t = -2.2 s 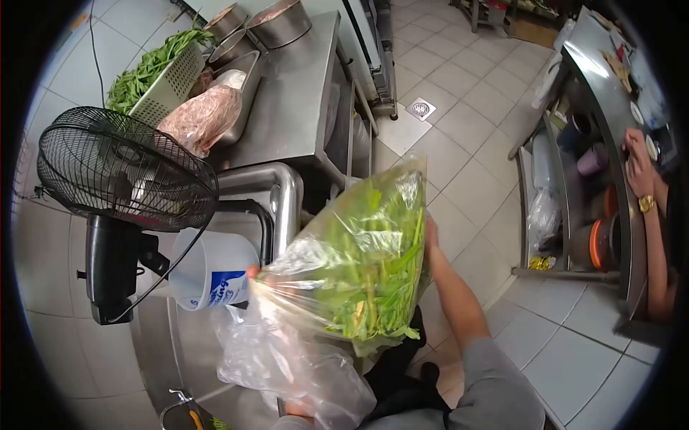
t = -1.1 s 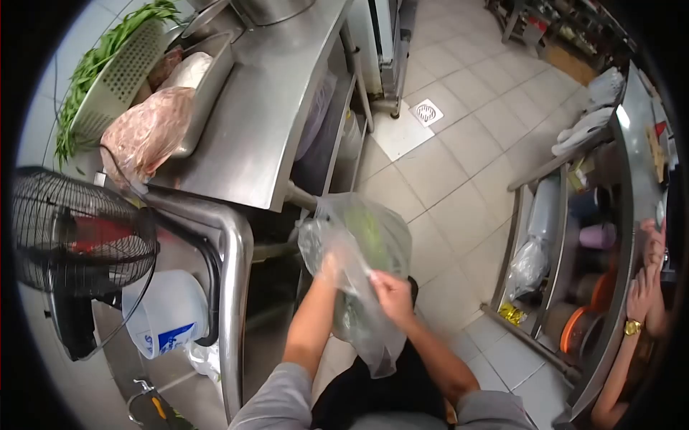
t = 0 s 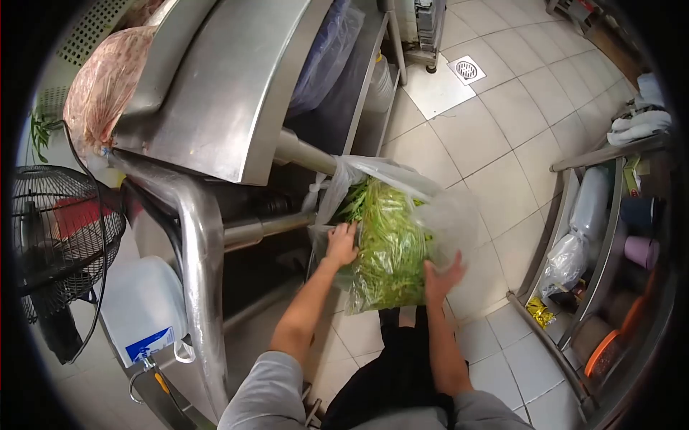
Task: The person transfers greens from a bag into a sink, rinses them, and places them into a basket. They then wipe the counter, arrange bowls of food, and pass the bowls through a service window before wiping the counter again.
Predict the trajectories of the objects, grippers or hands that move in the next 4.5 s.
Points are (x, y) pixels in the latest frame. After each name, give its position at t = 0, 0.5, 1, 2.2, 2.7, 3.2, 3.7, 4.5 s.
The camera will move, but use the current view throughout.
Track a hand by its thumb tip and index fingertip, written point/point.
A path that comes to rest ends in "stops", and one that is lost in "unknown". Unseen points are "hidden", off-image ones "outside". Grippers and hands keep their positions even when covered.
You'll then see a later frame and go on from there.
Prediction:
clear bag of vegetable trimmings: (388, 247) (395, 253) (383, 238) (386, 235) (392, 251) (403, 235) (379, 243) (374, 256)
large translucent trash bag: (350, 215) (358, 207) (360, 251) (383, 267) (374, 225) (393, 227) (399, 219) (387, 230)
left hand: (354, 247)/(355, 223) (346, 262)/(348, 251) (358, 311)/(353, 290) (364, 319)/(356, 311) (400, 315)/(388, 301) (338, 251)/(332, 251) (336, 268)/(308, 260) (401, 311)/(392, 296)
right hand: (426, 258)/(451, 249) (384, 258)/(404, 260) (346, 179)/(349, 176) (357, 270)/(357, 260) (407, 257)/(403, 240) (415, 263)/(402, 255) (451, 236)/(444, 240) (439, 267)/(437, 266)

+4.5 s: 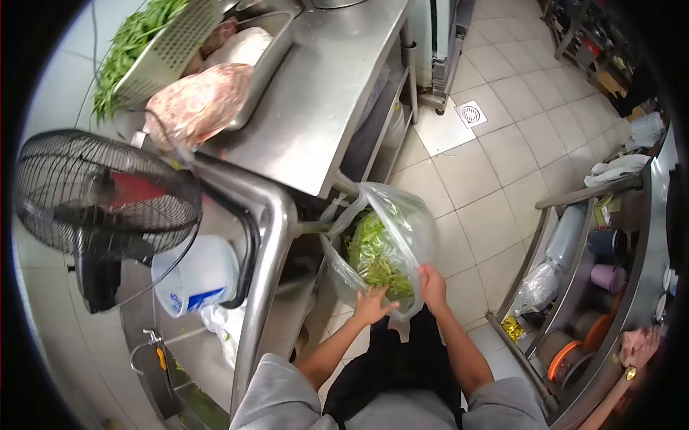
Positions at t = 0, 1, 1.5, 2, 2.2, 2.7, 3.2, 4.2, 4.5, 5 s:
clear bag of vegetable trimmings: (377, 258) (366, 268) stops
large translucent trash bag: (388, 242) (256, 422) stops
long knife with orange handle: (164, 365) (164, 365) (164, 365) (164, 365) (164, 365) (166, 364) (174, 379) (171, 391) (173, 391) (164, 364)
handful of green leaf scraps: hidden hidden (185, 426) (185, 426) (181, 424) (203, 424) (210, 424) (206, 422) (177, 401) (171, 382)
left hand: (393, 303)/(387, 291) outside (202, 426)/(205, 425) (167, 409)/(168, 407) (179, 428)/(178, 429) outside/(194, 429) outside/(196, 424) (210, 429)/(201, 429) (175, 398)/(174, 404) (171, 390)/(169, 387)
right hand: (423, 269)/(422, 269) (183, 422)/(174, 414) (177, 403)/(174, 399) outside outside (168, 365)/(159, 361) (177, 383)/(171, 379) (173, 397)/(168, 393) (175, 399)/(169, 395) (164, 371)/(158, 367)

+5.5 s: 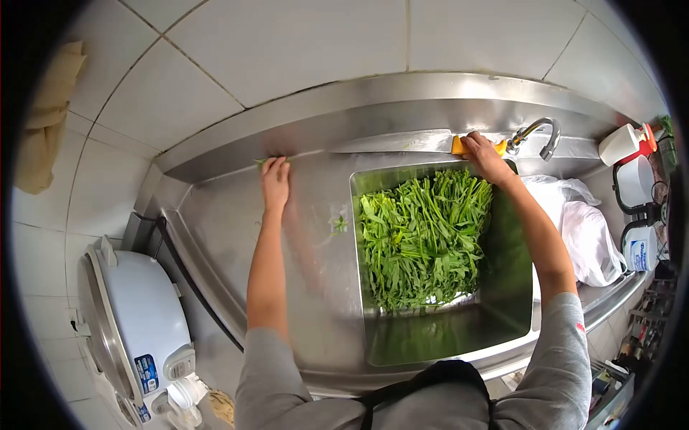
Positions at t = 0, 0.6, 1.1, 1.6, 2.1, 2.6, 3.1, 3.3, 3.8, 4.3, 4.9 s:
large translucent trash bag: hidden hidden (580, 310) (580, 310) (593, 302) (601, 327) stops
long knife with orange handle: (444, 143) (435, 146) (445, 141) (445, 141) (445, 141) (445, 141) (459, 143) (460, 152) (459, 220) (487, 168) (484, 183)
chrome faucet lever: (512, 145) (512, 145) (512, 145) (512, 145) (512, 145) (512, 145) (529, 130) (530, 133) (539, 142) (548, 145) (548, 145)
handful of green leaf scraps: (265, 162) (324, 242) (549, 309) (624, 325) hidden hidden hidden hidden hidden hidden hidden
left hand: (283, 165)/(283, 161) (348, 257)/(347, 251) (570, 321)/(570, 315) (630, 326)/(629, 324) (599, 304)/(592, 299) (608, 287)/(608, 279) (458, 160)/(461, 138) (459, 162)/(465, 144) (512, 229)/(495, 197) (509, 194)/(507, 185) (506, 189)/(494, 191)
right hand: (467, 157)/(462, 139) (463, 157)/(458, 134) (577, 323)/(568, 305) (626, 326)/(626, 322) (592, 322)/(593, 321) (638, 268)/(636, 265) (550, 144)/(542, 125) (550, 145)/(541, 126) (549, 158)/(546, 155) (505, 181)/(503, 167) (517, 190)/(509, 184)

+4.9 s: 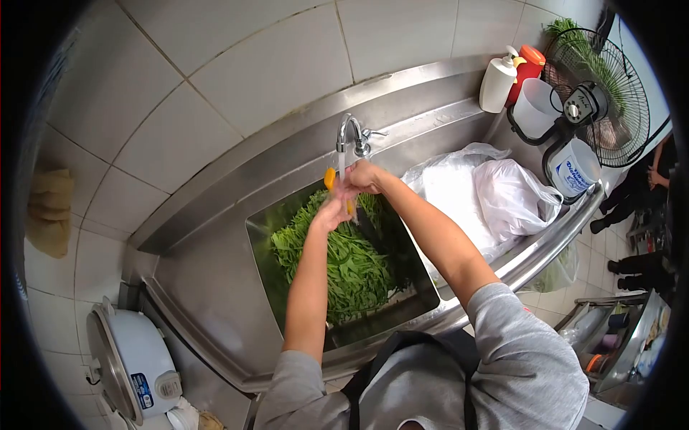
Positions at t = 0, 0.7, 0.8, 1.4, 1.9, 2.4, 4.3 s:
long knife with orange handle: (338, 190) (337, 192) (340, 191) (345, 193) (365, 177) (435, 207) hidden
left hand: (346, 188)/(348, 193) (341, 183)/(344, 186) (346, 179)/(346, 181) (351, 179)/(350, 174) (378, 209)/(361, 190) (387, 249)/(381, 242) (378, 281)/(365, 281)
right hand: (343, 185)/(336, 183) (346, 166)/(340, 166) (361, 161)/(355, 160) (377, 138)/(376, 127) (360, 194)/(371, 178) (438, 219)/(447, 198) outside

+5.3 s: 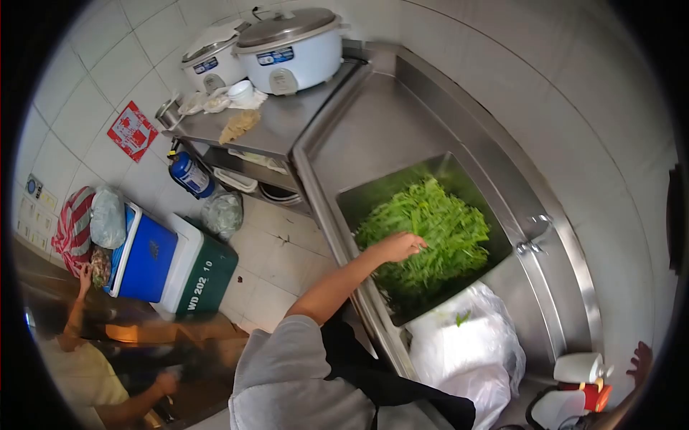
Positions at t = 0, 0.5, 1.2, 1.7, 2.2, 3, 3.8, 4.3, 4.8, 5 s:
tan wiping cloth: (239, 125) (239, 125) (247, 122) (343, 133) (348, 163) (366, 101) (394, 119) (493, 202) (397, 146) (344, 161)
left hand: (421, 254)/(424, 246) (321, 143)/(324, 141) (253, 118)/(251, 116) (297, 106)/(304, 108) (287, 102)/(293, 108) (300, 97)/(304, 104) (310, 95)/(313, 102) (320, 115)/(321, 122) (319, 100)/(322, 105) (326, 100)/(331, 105)
right hand: (639, 354)/(640, 346) (556, 293)/(552, 289) (364, 117)/(370, 116) (333, 129)/(338, 122) (339, 166)/(339, 157) (353, 98)/(358, 93) (395, 120)/(399, 117) (489, 198)/(499, 196) (391, 151)/(391, 141) (332, 152)/(332, 151)

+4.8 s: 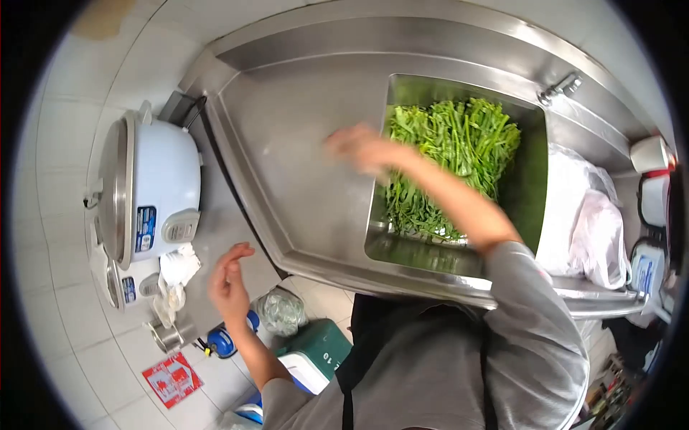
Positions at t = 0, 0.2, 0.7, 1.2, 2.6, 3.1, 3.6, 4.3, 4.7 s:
tan wiping cloth: (350, 146) (321, 213) (548, 300) (563, 228) (526, 132) (530, 125) (518, 166) (523, 249) (522, 259)
chrome faucet lever: (548, 97) (548, 97) (548, 97) (548, 97) (560, 95) (564, 81) (562, 91) stops
left hand: (240, 259)/(248, 251) (245, 253)/(253, 239) (487, 234)/(491, 229) (553, 201)/(556, 202) (528, 128)/(528, 123) (539, 118)/(538, 114) (511, 145)/(520, 157) (545, 284)/(533, 279) (528, 306)/(535, 296)
right hand: (355, 161)/(338, 149) (303, 226)/(301, 223) (540, 302)/(535, 295) (601, 189)/(597, 179) (574, 92)/(571, 95) (577, 76)/(571, 75) (535, 151)/(528, 156) (506, 226)/(497, 221) (521, 235)/(517, 231)

